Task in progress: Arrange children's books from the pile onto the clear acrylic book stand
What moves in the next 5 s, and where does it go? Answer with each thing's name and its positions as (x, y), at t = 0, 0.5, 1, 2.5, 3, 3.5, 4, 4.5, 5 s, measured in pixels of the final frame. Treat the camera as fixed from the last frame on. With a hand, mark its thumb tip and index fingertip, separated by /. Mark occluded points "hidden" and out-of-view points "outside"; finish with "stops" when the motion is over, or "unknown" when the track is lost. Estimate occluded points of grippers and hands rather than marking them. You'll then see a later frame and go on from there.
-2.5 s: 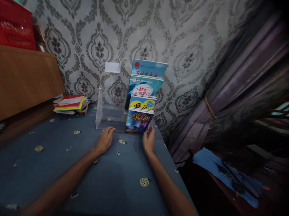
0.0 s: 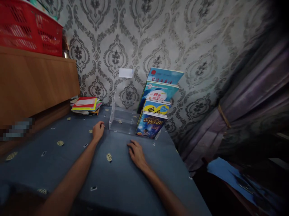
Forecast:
red children's picture book: (85, 102) (85, 102) (86, 102) (85, 111) (87, 129) (87, 131) (92, 142) (96, 151) (111, 157)
left hand: (102, 124)/(105, 123) (95, 114)/(96, 111) (93, 110)/(94, 108) (87, 122)/(91, 116) (93, 126)/(92, 124) (90, 127)/(89, 122) (95, 138)/(94, 131) (100, 146)/(100, 137) (116, 154)/(116, 143)
right hand: (131, 149)/(126, 145) (108, 151)/(105, 148) (108, 151)/(105, 148) (108, 150)/(105, 147) (108, 150)/(104, 147) (108, 150)/(104, 147) (113, 147)/(109, 143) (127, 148)/(123, 144) (135, 146)/(131, 142)

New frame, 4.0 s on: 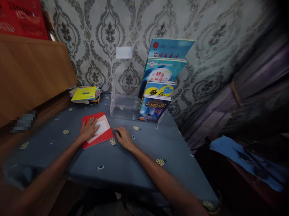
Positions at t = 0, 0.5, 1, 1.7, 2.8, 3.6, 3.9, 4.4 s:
red children's picture book: (97, 130) (102, 137) (116, 142) (133, 144) stops
left hand: (98, 126)/(97, 119) (103, 133)/(103, 125) (119, 138)/(119, 129) (133, 135)/(134, 130) (125, 130)/(127, 125) (125, 129)/(128, 125) (130, 130)/(131, 127) (140, 135)/(145, 131)
right hand: (116, 133)/(112, 129) (130, 133)/(125, 129) (138, 131)/(133, 127) (138, 131)/(134, 129) (128, 131)/(127, 125) (142, 127)/(137, 124) (144, 127)/(138, 122) (145, 129)/(137, 123)

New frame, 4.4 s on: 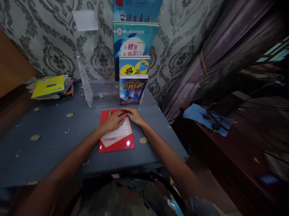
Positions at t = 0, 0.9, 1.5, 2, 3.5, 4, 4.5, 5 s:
red children's picture book: (116, 130) (116, 130) (116, 129) (116, 124) stops
left hand: (123, 120)/(128, 115) (125, 129)/(131, 127) (127, 129)/(131, 125) (126, 123)/(130, 120) (126, 142)/(132, 138) (109, 119)/(111, 113) (107, 118)/(110, 114) (106, 118)/(111, 114)
right hand: (128, 114)/(120, 109) (126, 115)/(120, 110) (126, 114)/(119, 110) (125, 112)/(120, 109) (124, 115)/(119, 111) (123, 115)/(119, 112) (110, 127)/(106, 122) (99, 155)/(95, 143)

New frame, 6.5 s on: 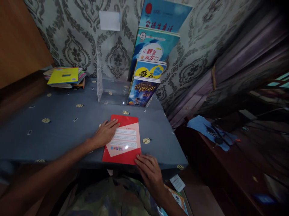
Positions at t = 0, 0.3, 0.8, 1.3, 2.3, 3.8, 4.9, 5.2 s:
red children's picture book: (123, 139) (123, 141) (127, 125) (129, 103) (126, 112) (123, 121) stops
left hand: (114, 130)/(120, 125) (115, 132)/(119, 128) (110, 118)/(117, 120) (114, 108)/(118, 109) (114, 112)/(113, 111) (114, 110)/(115, 107) (111, 110)/(112, 103) (111, 110)/(112, 103)
right hand: (140, 165)/(133, 158) (142, 165)/(135, 160) (149, 127)/(148, 124) (141, 107)/(140, 105) (138, 110)/(138, 113) (131, 118)/(131, 114) (117, 111)/(115, 106) (128, 110)/(126, 106)

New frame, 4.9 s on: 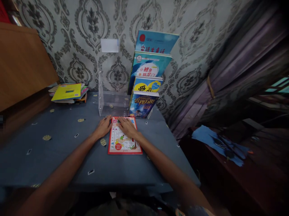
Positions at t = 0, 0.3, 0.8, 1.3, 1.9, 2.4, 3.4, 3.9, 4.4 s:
left hand: (112, 123)/(113, 116) (112, 123)/(113, 116) (112, 123)/(113, 118) (112, 122)/(114, 118) (132, 129)/(135, 125) (130, 130)/(136, 129) (129, 143)/(137, 146) (115, 123)/(118, 120) (116, 123)/(119, 120)
right hand: (118, 124)/(116, 119) (129, 123)/(127, 119) (136, 122)/(131, 118) (136, 122)/(131, 117) (136, 122)/(131, 117) (136, 121)/(132, 118) (136, 122)/(132, 119) (119, 131)/(114, 130) (111, 151)/(102, 151)

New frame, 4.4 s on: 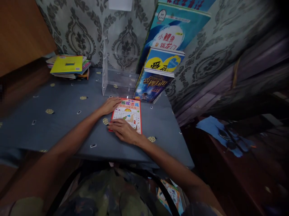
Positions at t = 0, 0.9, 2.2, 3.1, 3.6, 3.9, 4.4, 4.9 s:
red children's picture book: (126, 115) (127, 116) (110, 115) (111, 115) (110, 117) (111, 118) (118, 119) (121, 116)
left hand: (119, 104)/(123, 101) (119, 104)/(122, 101) (130, 122)/(129, 118) (130, 120)/(130, 119) (115, 108)/(116, 109) (110, 107)/(111, 106) (114, 109)/(110, 111) (125, 130)/(125, 124)
right hand: (113, 130)/(105, 129) (143, 137)/(136, 132) (141, 111)/(137, 112) (140, 114)/(134, 113) (132, 121)/(129, 119) (132, 122)/(129, 119) (136, 112)/(135, 109) (136, 111)/(134, 107)

